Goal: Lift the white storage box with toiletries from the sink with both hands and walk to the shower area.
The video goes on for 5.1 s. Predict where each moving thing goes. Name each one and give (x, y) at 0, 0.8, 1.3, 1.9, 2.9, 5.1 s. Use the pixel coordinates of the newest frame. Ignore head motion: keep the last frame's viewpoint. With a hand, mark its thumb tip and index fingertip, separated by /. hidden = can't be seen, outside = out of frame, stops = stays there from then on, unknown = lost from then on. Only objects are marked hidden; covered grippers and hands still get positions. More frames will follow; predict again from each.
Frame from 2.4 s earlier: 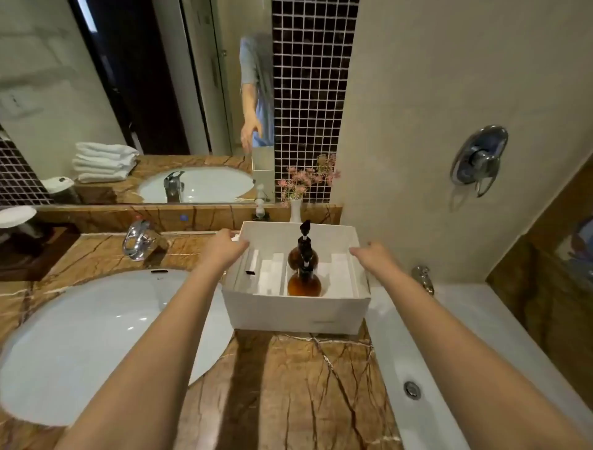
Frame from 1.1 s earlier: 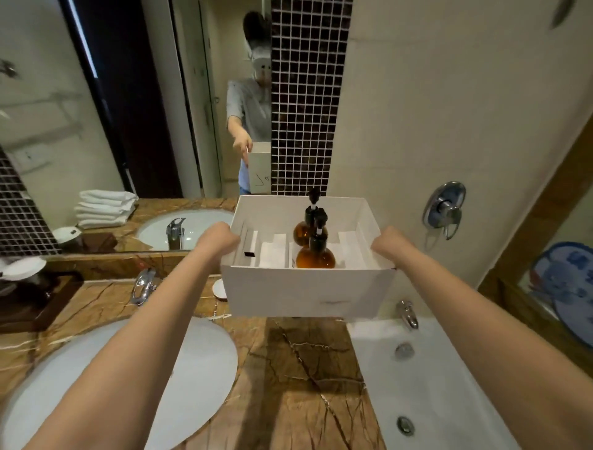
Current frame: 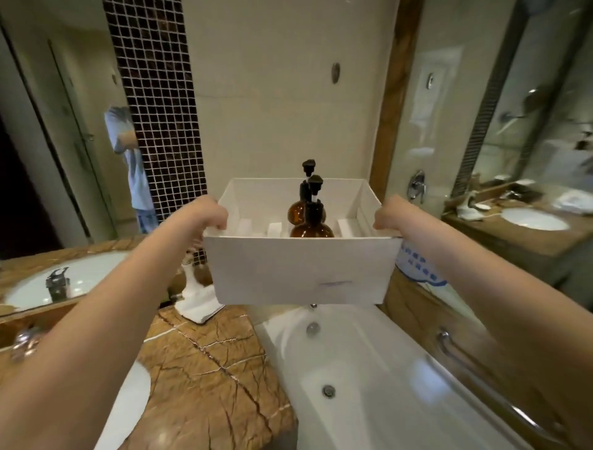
white storage box: (302, 246) (577, 304) outside hidden hidden hidden
amber pump bottle with white label: (304, 212) outside outside hidden hidden hidden
amber pump bottle with yellow label: (312, 229) outside hidden hidden hidden hidden
left hand: (222, 228)/(220, 216) (464, 229)/(468, 226) outside unknown
right hand: (375, 222)/(380, 220) outside unknown

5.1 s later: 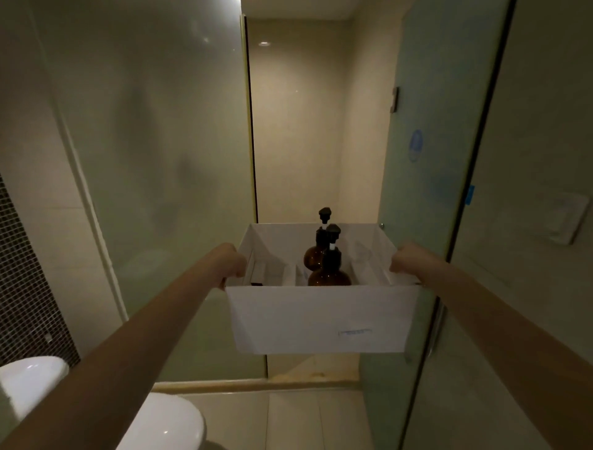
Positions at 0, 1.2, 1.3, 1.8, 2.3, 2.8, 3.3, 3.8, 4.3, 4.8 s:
white storage box: (322, 291) (311, 217) (311, 213) (317, 200) (318, 188) (311, 185) (291, 175) (267, 174) (248, 178) (239, 186)
amber pump bottle with white label: (319, 257) (312, 202) (313, 199) (317, 188) (317, 177) (310, 176) (289, 166) (263, 166) (242, 170) (232, 178)
amber pump bottle with yellow label: (330, 276) (317, 211) (317, 208) (321, 196) (321, 184) (314, 181) (293, 171) (268, 171) (247, 175) (237, 183)
left hand: (237, 273)/(241, 270) (276, 206)/(277, 205) (278, 202)/(279, 200) (288, 191)/(289, 191) (291, 182)/(293, 180) (286, 180)/(288, 178) (269, 169)/(271, 168) (246, 171)/(248, 169) (235, 177)/(234, 176) (232, 185)/(232, 185)
right hand: (393, 265)/(395, 261) (349, 210)/(349, 209) (347, 206)/(347, 206) (346, 194)/(348, 196) (342, 181)/(343, 183) (333, 178)/(333, 179) (310, 169)/(310, 170) (280, 167)/(279, 169) (254, 169)/(251, 171) (237, 177)/(235, 180)

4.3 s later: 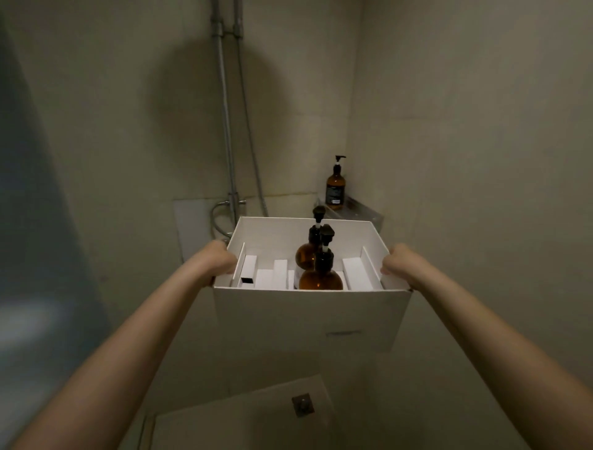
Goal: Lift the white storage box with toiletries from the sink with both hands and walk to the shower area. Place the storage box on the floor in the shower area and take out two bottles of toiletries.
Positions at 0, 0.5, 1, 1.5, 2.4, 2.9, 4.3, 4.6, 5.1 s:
white storage box: (310, 290) (235, 303) (222, 307) (231, 311) (241, 400) (246, 444) outside outside outside
amber pump bottle with white label: (310, 255) (232, 267) (215, 270) (230, 281) (242, 386) (248, 433) outside stops
amber pump bottle with yellow label: (321, 279) (245, 288) (224, 291) (237, 302) (248, 409) outside outside outside outside
left hand: (227, 268)/(231, 266) (140, 294)/(143, 293) (130, 293)/(133, 293) (157, 312)/(160, 313) (191, 417)/(192, 415) outside outside outside outside
right hand: (387, 269)/(387, 268) (304, 266)/(303, 268) (282, 270)/(283, 271) (285, 277)/(285, 279) (284, 384)/(283, 383) (284, 428)/(283, 431) outside outside/(259, 449) outside

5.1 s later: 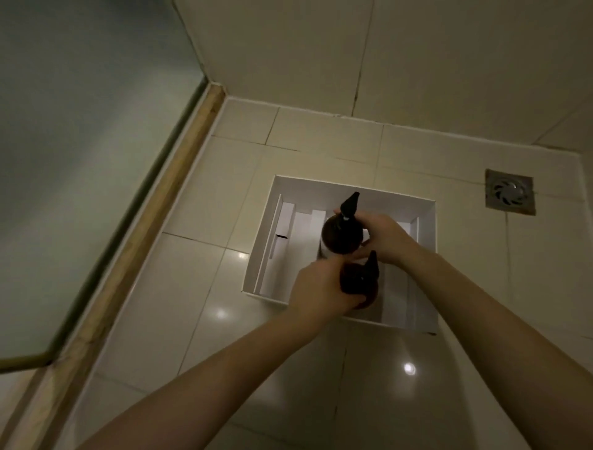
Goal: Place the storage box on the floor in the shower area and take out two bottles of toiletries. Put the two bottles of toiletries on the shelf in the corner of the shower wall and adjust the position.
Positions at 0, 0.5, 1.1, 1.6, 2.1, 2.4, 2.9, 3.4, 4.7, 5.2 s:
amber pump bottle with white label: (342, 235) (345, 236) (343, 221) (306, 126) outside hidden hidden hidden hidden hidden
amber pump bottle with yellow label: (357, 284) (359, 284) (363, 277) (453, 156) (500, 31) hidden hidden hidden hidden hidden
left hand: (366, 290)/(359, 267) (345, 258)/(348, 206) (353, 243)/(341, 204) (317, 157)/(299, 87) (304, 47)/outside unknown
right hand: (344, 253)/(338, 216) (360, 300)/(357, 257) (351, 301)/(354, 258) (433, 195)/(463, 114) (469, 80)/outside unknown

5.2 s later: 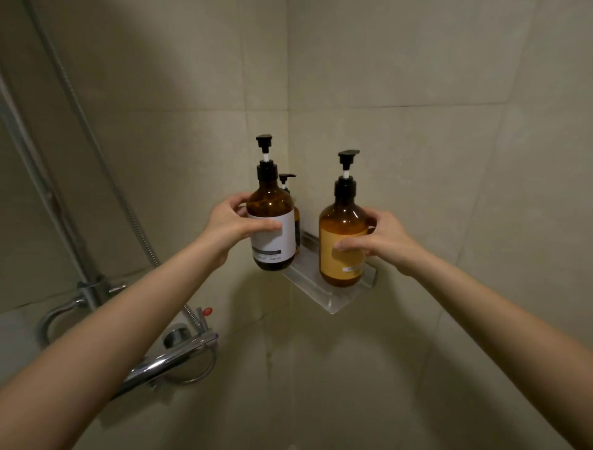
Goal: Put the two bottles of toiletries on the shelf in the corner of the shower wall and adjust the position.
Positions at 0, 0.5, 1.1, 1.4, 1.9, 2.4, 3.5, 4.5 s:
amber pump bottle with white label: (271, 223) (302, 222) (304, 236) stops
amber pump bottle with yellow label: (343, 238) (356, 247) (339, 256) stops
amber pump bottle with black label: (295, 223) (295, 223) (295, 223) (295, 223) (295, 223) (295, 223) (295, 223) (283, 226)
left hand: (280, 224)/(267, 199) (312, 228)/(296, 203) (311, 244)/(300, 216) (310, 246)/(300, 219) (311, 245)/(304, 218) (303, 232)/(306, 207) (307, 231)/(311, 209) (287, 220)/(285, 202)
right hand: (331, 245)/(340, 219) (343, 252)/(357, 230) (324, 258)/(347, 237) (321, 258)/(349, 236) (318, 257)/(347, 238) (329, 250)/(344, 228) (322, 243)/(349, 227) (323, 246)/(351, 228)

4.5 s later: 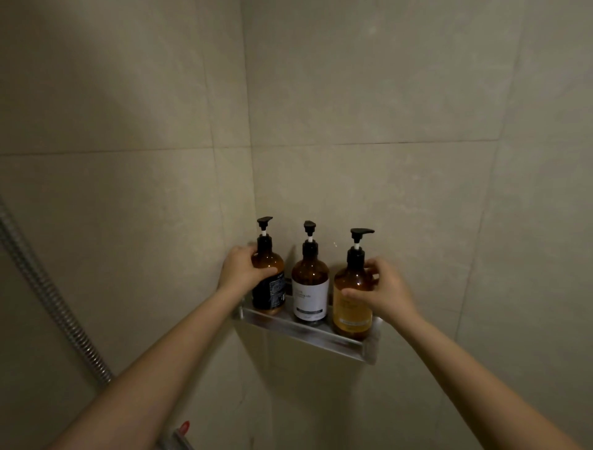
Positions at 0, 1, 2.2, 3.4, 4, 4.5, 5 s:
left hand: (277, 270)/(263, 250) (277, 265)/(264, 251) (317, 279)/(297, 253) (276, 263)/(263, 248) (317, 278)/(313, 260) (362, 278)/(355, 261) (362, 278)/(358, 262)
right hand: (340, 290)/(358, 264) (340, 289)/(358, 264) (340, 289)/(360, 264) (343, 287)/(361, 264) (388, 244)/(394, 238) (354, 221)/(362, 223) (358, 226)/(358, 226)

